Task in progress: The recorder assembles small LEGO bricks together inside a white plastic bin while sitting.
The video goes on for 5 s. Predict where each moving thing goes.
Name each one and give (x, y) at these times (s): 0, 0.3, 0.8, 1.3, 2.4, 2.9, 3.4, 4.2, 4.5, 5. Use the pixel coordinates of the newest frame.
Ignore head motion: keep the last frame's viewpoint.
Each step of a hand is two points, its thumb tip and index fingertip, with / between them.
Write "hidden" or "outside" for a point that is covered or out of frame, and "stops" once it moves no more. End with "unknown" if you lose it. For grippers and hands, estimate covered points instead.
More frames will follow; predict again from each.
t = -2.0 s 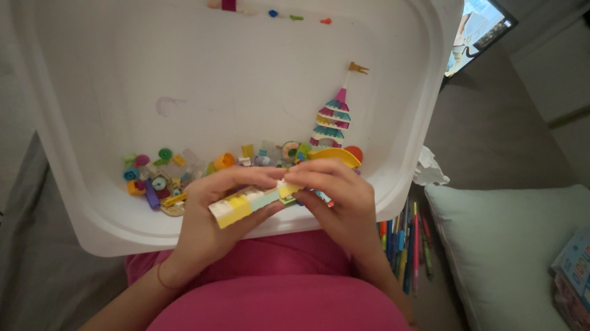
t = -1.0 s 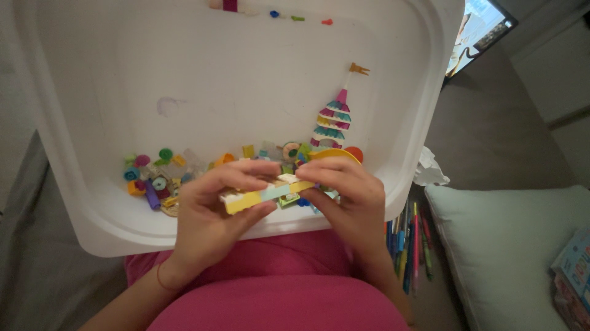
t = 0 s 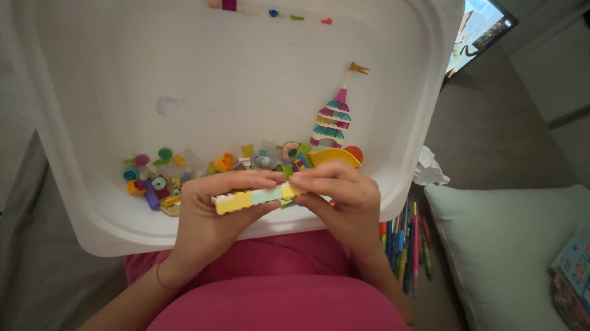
yellow, white and light blue LEGO wall assembly: (261, 196) (260, 195) (259, 194) (258, 195) (257, 193) (253, 193) (253, 195) (189, 150) (189, 149) (259, 171)
yellow LEGO arch brick: hidden hidden hidden hidden hidden hidden hidden (278, 186) (276, 186) (300, 163)
left hand: (273, 206)/(274, 185) (273, 204)/(273, 184) (273, 201)/(273, 182) (271, 203)/(272, 183) (271, 203)/(273, 181) (273, 202)/(268, 180) (272, 202)/(265, 185) (193, 145)/(200, 132) (187, 141)/(194, 130) (239, 162)/(264, 161)
right hand: (298, 196)/(298, 177) (298, 196)/(298, 176) (294, 197)/(296, 175) (295, 199)/(296, 178) (296, 189)/(296, 177) (291, 191)/(293, 178) (284, 206)/(290, 178) (295, 189)/(289, 180) (284, 193)/(279, 182) (310, 171)/(313, 151)

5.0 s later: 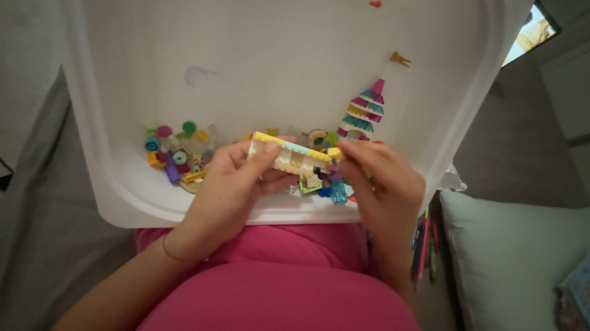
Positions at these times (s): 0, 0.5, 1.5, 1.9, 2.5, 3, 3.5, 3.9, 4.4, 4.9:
yellow, white and light blue LEGO wall assembly: (289, 156) (286, 157) (289, 160) (282, 159) (281, 176) (283, 181) (299, 202) (303, 205) (301, 202) (262, 150)
yellow LEGO arch brick: (334, 153) (307, 152) (310, 152) (305, 157) (304, 180) (303, 186) (324, 212) (326, 216) (325, 213) (289, 155)
left hand: (271, 144)/(294, 146) (272, 146)/(295, 155) (288, 162)/(301, 158) (283, 160)/(297, 146) (300, 188)/(301, 162) (295, 194)/(301, 166) (307, 221)/(307, 198) (307, 222)/(316, 198) (305, 225)/(313, 193) (272, 155)/(262, 119)
right hand: (342, 162)/(349, 141) (323, 161)/(320, 145) (320, 159)/(322, 145) (317, 165)/(318, 152) (310, 184)/(314, 175) (306, 196)/(312, 181) (317, 212)/(336, 172) (323, 219)/(328, 190) (316, 222)/(328, 184) (389, 160)/(397, 143)

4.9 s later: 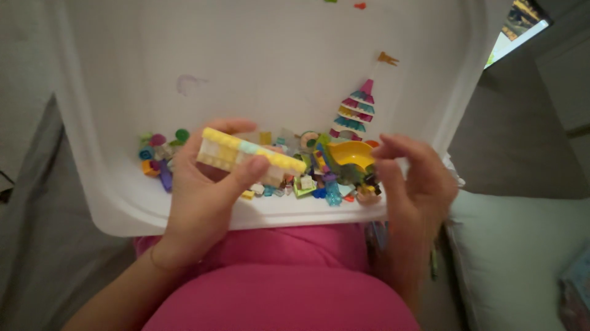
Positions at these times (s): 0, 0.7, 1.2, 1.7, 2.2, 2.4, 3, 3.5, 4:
yellow, white and light blue LEGO wall assembly: (251, 156) (232, 126) (267, 142) (271, 149) (206, 112) (193, 108) (269, 165) (209, 122) (209, 126)
yellow LEGO arch brick: (277, 159) (255, 108) (290, 127) (294, 135) (233, 94) (221, 89) (293, 172) (239, 118) (241, 122)
left hand: (261, 161)/(250, 125) (225, 140)/(216, 97) (269, 157)/(262, 127) (268, 162)/(263, 136) (188, 125)/(193, 102) (172, 121)/(180, 100) (251, 151)/(273, 140) (181, 115)/(203, 93) (178, 121)/(199, 100)
right hand: (379, 160)/(385, 143) (319, 179)/(321, 157) (319, 168)/(327, 153) (321, 167)/(327, 154) (312, 183)/(310, 164) (297, 196)/(285, 193) (287, 149)/(281, 134) (302, 177)/(290, 174) (290, 180)/(276, 165)

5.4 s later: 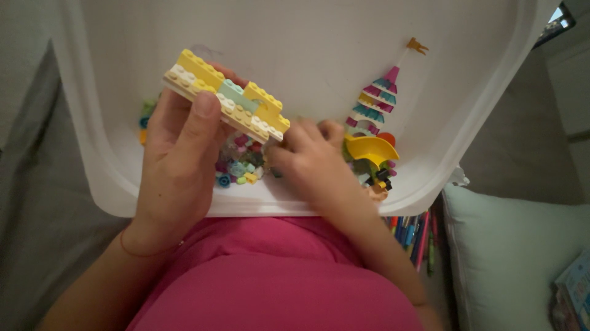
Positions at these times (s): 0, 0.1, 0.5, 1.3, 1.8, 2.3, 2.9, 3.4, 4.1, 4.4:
yellow, white and light blue LEGO wall assembly: (228, 97) (232, 97) (232, 103) (289, 164) (286, 166) (285, 163) (214, 94) (215, 101) (215, 100) (193, 92)
yellow LEGO arch brick: (264, 97) (268, 96) (265, 101) (306, 181) (301, 184) (299, 180) (245, 102) (241, 112) (239, 111) (223, 100)
small yellow LEGO piece: hidden hidden (305, 142) (328, 145) (329, 145) hidden hidden hidden hidden hidden
small round light blue LEGO piece: hidden hidden (297, 139) (318, 146) (306, 156) (307, 150) hidden hidden hidden hidden
left hand: (201, 96)/(223, 81) (205, 95)/(224, 81) (207, 100)/(224, 80) (280, 156)/(298, 133) (285, 161)/(305, 149) (285, 157)/(306, 147) (222, 110)/(217, 63) (231, 115)/(225, 83) (232, 116)/(228, 84) (197, 98)/(197, 64)
right hand: (278, 164)/(270, 155) (273, 164)/(270, 159) (312, 146)/(309, 134) (335, 142)/(326, 133) (335, 144)/(330, 135) (313, 161)/(315, 134) (303, 153)/(309, 145) (288, 177)/(267, 168) (292, 173)/(287, 167) (278, 166)/(268, 154)

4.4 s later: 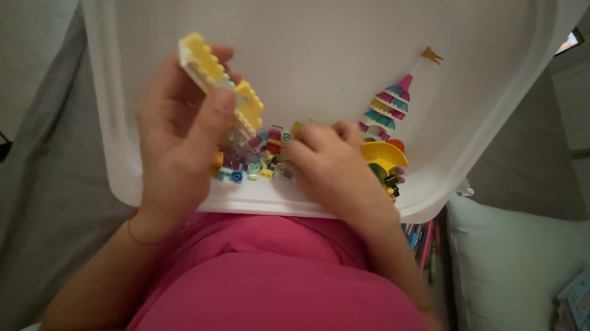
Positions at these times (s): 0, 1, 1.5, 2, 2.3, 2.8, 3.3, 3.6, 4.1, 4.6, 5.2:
yellow, white and light blue LEGO wall assembly: (221, 87) (203, 82) (203, 77) (219, 70) (243, 82) (242, 79) (255, 90) (272, 100) (272, 108) stops
yellow LEGO arch brick: (250, 97) (235, 92) (236, 88) (255, 66) (274, 82) (273, 80) (286, 95) (299, 103) (300, 111) stops
light blue LEGO brick: hidden hidden hidden hidden hidden hidden (302, 129) (318, 135) (310, 137) (309, 139) (314, 142)
left hand: (226, 93)/(226, 60) (198, 85)/(206, 57) (198, 78)/(203, 50) (208, 80)/(201, 31) (219, 88)/(219, 36) (215, 82)/(215, 35) (233, 95)/(247, 67) (264, 109)/(266, 80) (283, 135)/(271, 93) (283, 137)/(277, 110) (285, 135)/(293, 118)
right hand: (292, 165)/(283, 152) (288, 164)/(282, 157) (248, 154)/(239, 146) (240, 146)/(225, 130) (248, 138)/(223, 113) (237, 132)/(221, 116) (312, 143)/(312, 123) (327, 145)/(332, 125) (318, 146)/(327, 124) (316, 149)/(323, 126) (327, 147)/(344, 137)

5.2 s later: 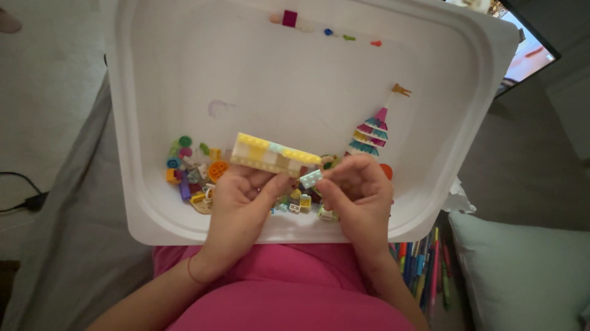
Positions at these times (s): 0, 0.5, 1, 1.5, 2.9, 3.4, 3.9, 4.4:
yellow, white and light blue LEGO wall assembly: (275, 155) (279, 161) (279, 157) (277, 158) (278, 162) (273, 168) (238, 151) (193, 131)
yellow LEGO arch brick: (298, 155) (304, 160) (302, 156) (300, 155) (301, 164) (297, 171) (262, 152) (221, 130)
light blue LEGO brick: (311, 178) (311, 178) (333, 174) (321, 176) (312, 177) (311, 180) (287, 166) (253, 143)
left hand: (284, 176)/(290, 159) (287, 183)/(290, 168) (289, 181)/(291, 163) (286, 179)/(292, 164) (289, 185)/(290, 166) (294, 189)/(293, 172) (271, 175)/(265, 158) (237, 152)/(230, 137)
right hand: (322, 182)/(337, 172) (320, 183)/(333, 175) (344, 171)/(332, 163) (328, 176)/(334, 154) (319, 181)/(323, 169) (313, 187)/(320, 173) (335, 183)/(346, 152) (297, 199)/(293, 185)

